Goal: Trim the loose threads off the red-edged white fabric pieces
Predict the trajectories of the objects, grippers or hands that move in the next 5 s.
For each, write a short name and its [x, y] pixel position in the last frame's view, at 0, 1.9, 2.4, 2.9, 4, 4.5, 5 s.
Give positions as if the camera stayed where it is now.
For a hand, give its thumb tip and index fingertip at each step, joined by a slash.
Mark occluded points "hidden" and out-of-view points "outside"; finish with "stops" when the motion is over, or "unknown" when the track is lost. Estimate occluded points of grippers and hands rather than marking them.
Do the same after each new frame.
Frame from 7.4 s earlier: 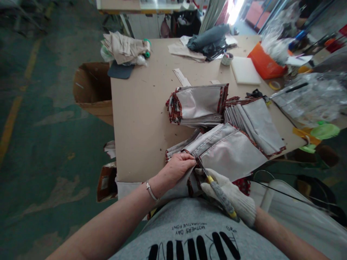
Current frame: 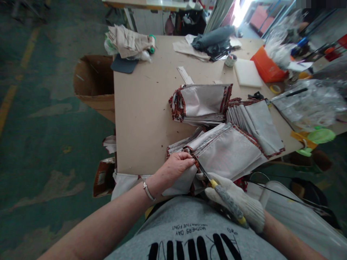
scissors with yellow and gray handles: [219, 190] hidden [215, 186] [212, 185] hidden hidden [217, 188]
red-edged white fabric piece: [182, 183] [228, 152] [228, 152] [228, 152] [228, 152] hidden hidden
red-edged white fabric piece: hidden [178, 182] [179, 185] [180, 186] [243, 187] [229, 156] [229, 156]
left hand: [198, 162]/[195, 166] [199, 158]/[196, 162] [197, 162]/[197, 164] [198, 164]/[197, 167] [172, 183]/[172, 190] [200, 161]/[197, 163] [199, 163]/[197, 165]

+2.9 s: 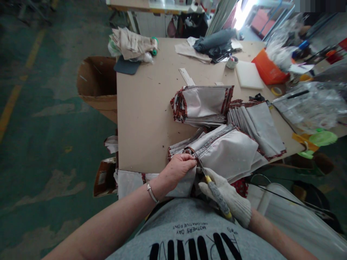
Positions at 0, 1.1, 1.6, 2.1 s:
red-edged white fabric piece: [182, 186] [245, 188] [230, 157] [230, 157]
left hand: [199, 164]/[198, 168] [174, 183]/[173, 190] [201, 162]/[199, 164] [200, 163]/[198, 166]

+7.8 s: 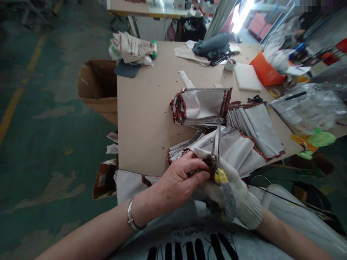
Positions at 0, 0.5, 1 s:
red-edged white fabric piece: [200, 195] [241, 161] [232, 154]
left hand: [208, 176]/[212, 177] [198, 170]/[199, 175] [198, 162]/[198, 165]

